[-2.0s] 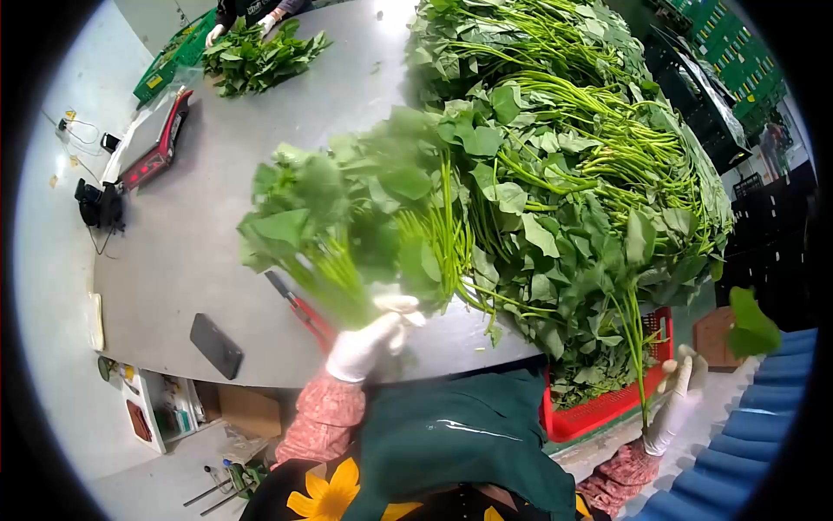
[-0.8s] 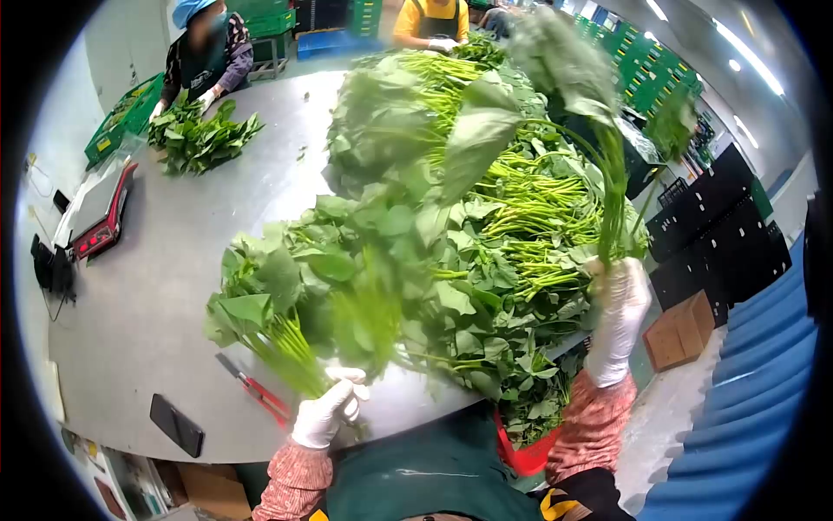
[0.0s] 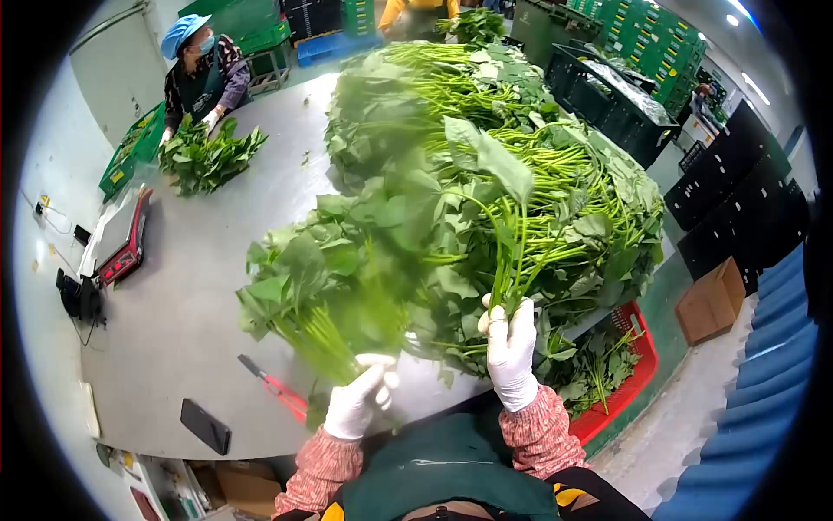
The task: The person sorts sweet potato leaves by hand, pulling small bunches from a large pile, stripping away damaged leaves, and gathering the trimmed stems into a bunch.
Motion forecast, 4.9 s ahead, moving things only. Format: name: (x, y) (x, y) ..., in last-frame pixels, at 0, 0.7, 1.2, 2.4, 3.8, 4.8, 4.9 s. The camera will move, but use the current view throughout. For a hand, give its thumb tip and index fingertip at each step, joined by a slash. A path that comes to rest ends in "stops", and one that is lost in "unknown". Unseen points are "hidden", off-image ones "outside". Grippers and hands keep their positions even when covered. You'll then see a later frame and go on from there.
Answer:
gathered bunch of trimmed sweet potato stems: (306, 319) (305, 323) (293, 334) (270, 332) (308, 315) (251, 330) (242, 333)
leafy sweet potato sprig: (505, 221) (395, 269) (355, 300) hidden hidden hidden hidden
sweet potato sprig with damaged leaves: hidden hidden hidden hidden (397, 261) (625, 253) (652, 281)
left hand: (377, 367)/(386, 363) (385, 366)/(389, 354) (367, 357)/(371, 352) (294, 394)/(305, 399) (372, 368)/(381, 355) (332, 366)/(339, 358) (325, 363)/(330, 355)
right hand: (498, 312)/(494, 302) (399, 365)/(411, 352) (397, 369)/(403, 355) (613, 326)/(592, 289) (379, 352)/(373, 339) (609, 316)/(604, 308) (630, 333)/(646, 326)

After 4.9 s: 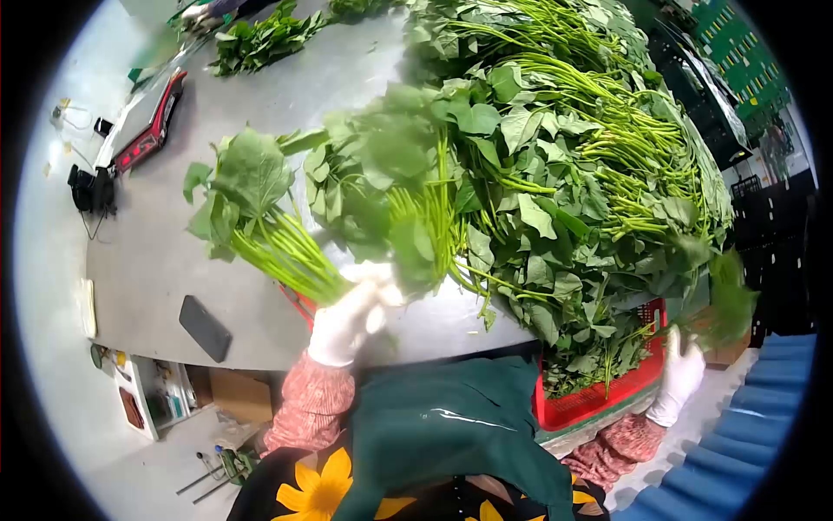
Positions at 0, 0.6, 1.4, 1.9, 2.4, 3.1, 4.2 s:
gathered bunch of trimmed sweet potato stems: (267, 228) (264, 242) (282, 229) (328, 217) (320, 232) (324, 225) (246, 225)
leafy sweet potato sprig: hidden (448, 169) (481, 147) (433, 186) (379, 225) (368, 222) hidden
left hand: (368, 281)/(376, 271) (370, 299)/(377, 292) (386, 293)/(397, 286) (424, 291)/(431, 277) (420, 291)/(420, 281) (411, 300)/(416, 292) (348, 280)/(359, 275)
right hand: (679, 335)/(693, 334) (447, 245)/(459, 241) (487, 279)/(485, 264) (447, 311)/(433, 310) (451, 303)/(448, 301) (429, 309)/(435, 296) (456, 271)/(474, 228)

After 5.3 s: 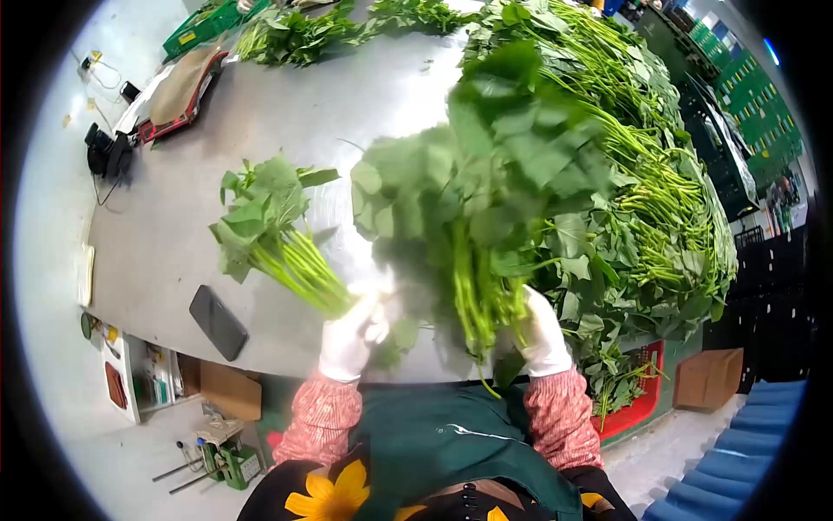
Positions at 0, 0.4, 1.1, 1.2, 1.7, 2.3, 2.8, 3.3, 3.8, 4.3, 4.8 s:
gathered bunch of trimmed sweet potato stems: (280, 245) (304, 240) (329, 239) (326, 240) (334, 241) (359, 222) (324, 224) (389, 229) (419, 259) (404, 272) (412, 270)
loose bunch of sweet potato leaves: (488, 202) (479, 229) (505, 245) stops
leafy sweet potato sprig: hidden hidden hidden hidden (556, 238) (538, 293) (472, 301) (472, 283) (508, 273) (449, 293) (452, 294)
left hand: (375, 298)/(381, 294) (394, 299)/(403, 297) (419, 309)/(425, 303) (416, 311)/(423, 306) (419, 311)/(428, 309) (449, 294)/(458, 290) (420, 263)/(424, 273) (473, 298)/(469, 299) (509, 344)/(510, 328) (489, 340)/(487, 333) (475, 326)/(488, 323)
right hand: (529, 294)/(516, 283) (512, 312)/(524, 286) (576, 312)/(552, 300) (571, 314)/(551, 300) (580, 310)/(580, 296) (565, 344)/(571, 339) (630, 364)/(623, 351) (506, 360)/(509, 334) (515, 363)/(522, 345) (520, 344)/(528, 323) (566, 342)/(549, 348)

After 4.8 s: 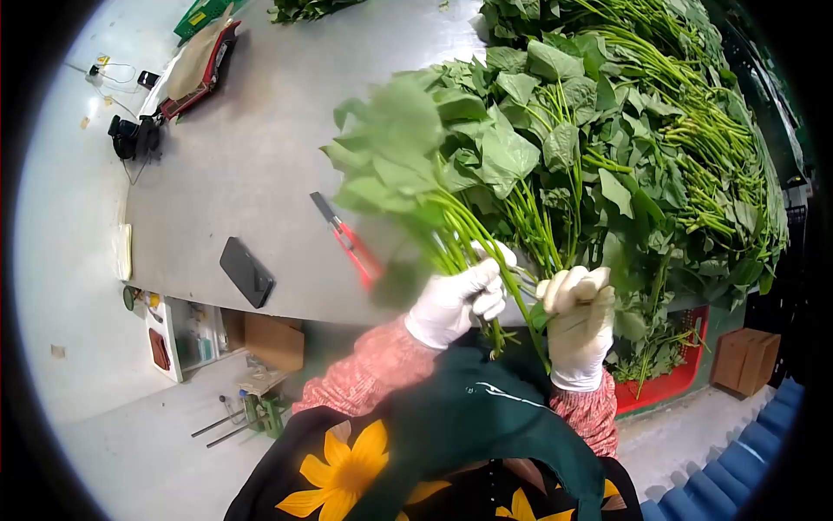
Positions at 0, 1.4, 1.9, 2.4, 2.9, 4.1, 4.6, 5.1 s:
gathered bunch of trimmed sweet potato stems: (416, 195) (363, 175) (361, 178) (422, 187) (427, 185) (348, 177) (429, 180) (413, 188)
leafy sweet potato sprig: (462, 221) (443, 200) (485, 169) (467, 192) hidden hidden hidden hidden
leafy sweet potato sprig: hidden hidden hidden hidden hidden (570, 182) (532, 202) (493, 215)
left hand: (490, 260)/(507, 258) (452, 221)/(469, 213) (448, 228)/(462, 202) (498, 280)/(510, 283) (482, 288)/(487, 295) (446, 245)/(458, 250) (509, 247)/(516, 250) (490, 236)/(489, 235)
right hand: (597, 288)/(576, 293) (717, 332)/(690, 275) (524, 310)/(516, 295) (528, 301)/(533, 288) (498, 314)/(497, 302) (581, 251)/(568, 248) (547, 276)/(530, 268) (580, 275)/(566, 274)

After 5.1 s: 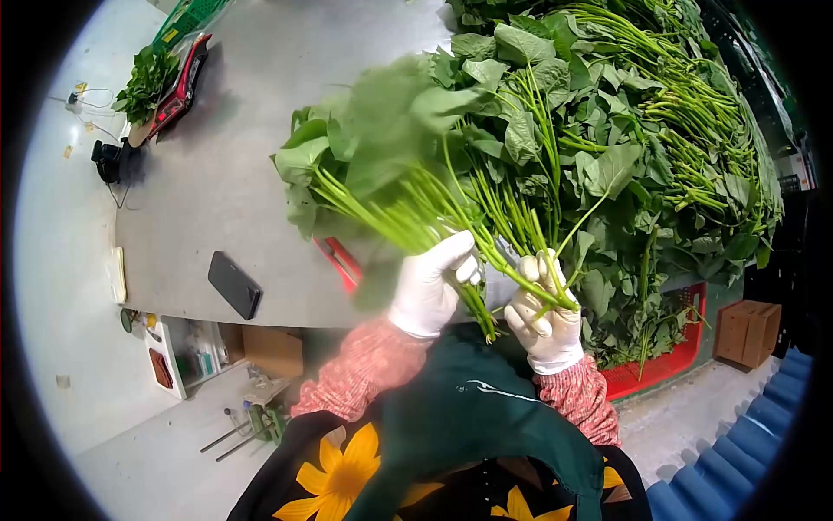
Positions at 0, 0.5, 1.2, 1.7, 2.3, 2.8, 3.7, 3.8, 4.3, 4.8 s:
gathered bunch of trimmed sweet potato stems: (377, 189) (355, 171) (388, 178) (374, 176) (363, 166) (319, 186) (275, 218) (281, 221) (328, 215) (389, 214)
leafy sweet potato sprig: (462, 208) (426, 202) (467, 181) (447, 189) (426, 175) hidden hidden hidden hidden hidden
leafy sweet potato sprig: hidden hidden hidden hidden (536, 115) (549, 128) (536, 126) (544, 128) (504, 156) (470, 175)
left hand: (461, 231)/(460, 229) (430, 220)/(432, 218) (472, 258)/(468, 254) (453, 233)/(456, 226) (441, 219)/(440, 214) (423, 234)/(444, 225) (398, 273)/(415, 276) (394, 274)/(409, 276) (441, 273)/(452, 266) (470, 286)/(464, 279)
right hand: (560, 264)/(545, 264) (679, 352)/(660, 328) (487, 271)/(493, 230) (511, 262)/(511, 251) (499, 291)/(496, 261) (534, 278)/(521, 261) (553, 221)/(563, 214) (554, 233)/(560, 220) (490, 288)/(491, 266) (473, 290)/(480, 267)

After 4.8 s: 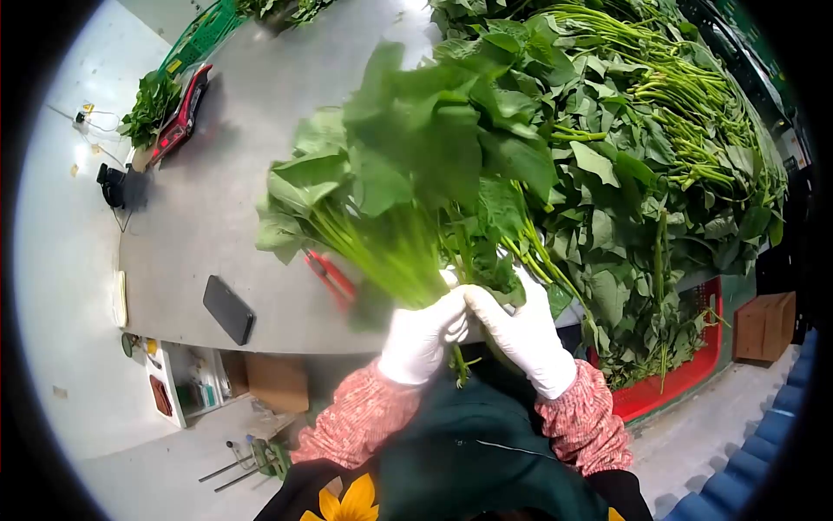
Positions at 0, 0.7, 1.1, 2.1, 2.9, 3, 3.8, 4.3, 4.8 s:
gathered bunch of trimmed sweet potato stems: (371, 215) (353, 206) (379, 220) (398, 212) (381, 208) (381, 207) (205, 234) (304, 192) (353, 217)
leafy sweet potato sprig: (456, 169) (415, 213) (438, 216) (481, 201) (452, 203) (451, 202) hidden hidden hidden
leafy sweet potato sprig: hidden hidden hidden hidden hidden hidden (495, 172) (520, 140) (446, 204)
left hand: (465, 291)/(458, 284) (428, 263)/(444, 263) (458, 289)/(454, 290) (484, 286)/(482, 284) (471, 283)/(466, 283) (471, 282)/(467, 279) (375, 269)/(386, 239) (408, 265)/(420, 264) (462, 278)/(465, 275)
right hand: (469, 296)/(476, 271) (619, 297)/(612, 216) (465, 258)/(470, 242) (531, 268)/(531, 232) (484, 351)/(489, 331) (487, 346)/(491, 328) (535, 265)/(538, 243) (565, 264)/(554, 251) (490, 307)/(491, 278)

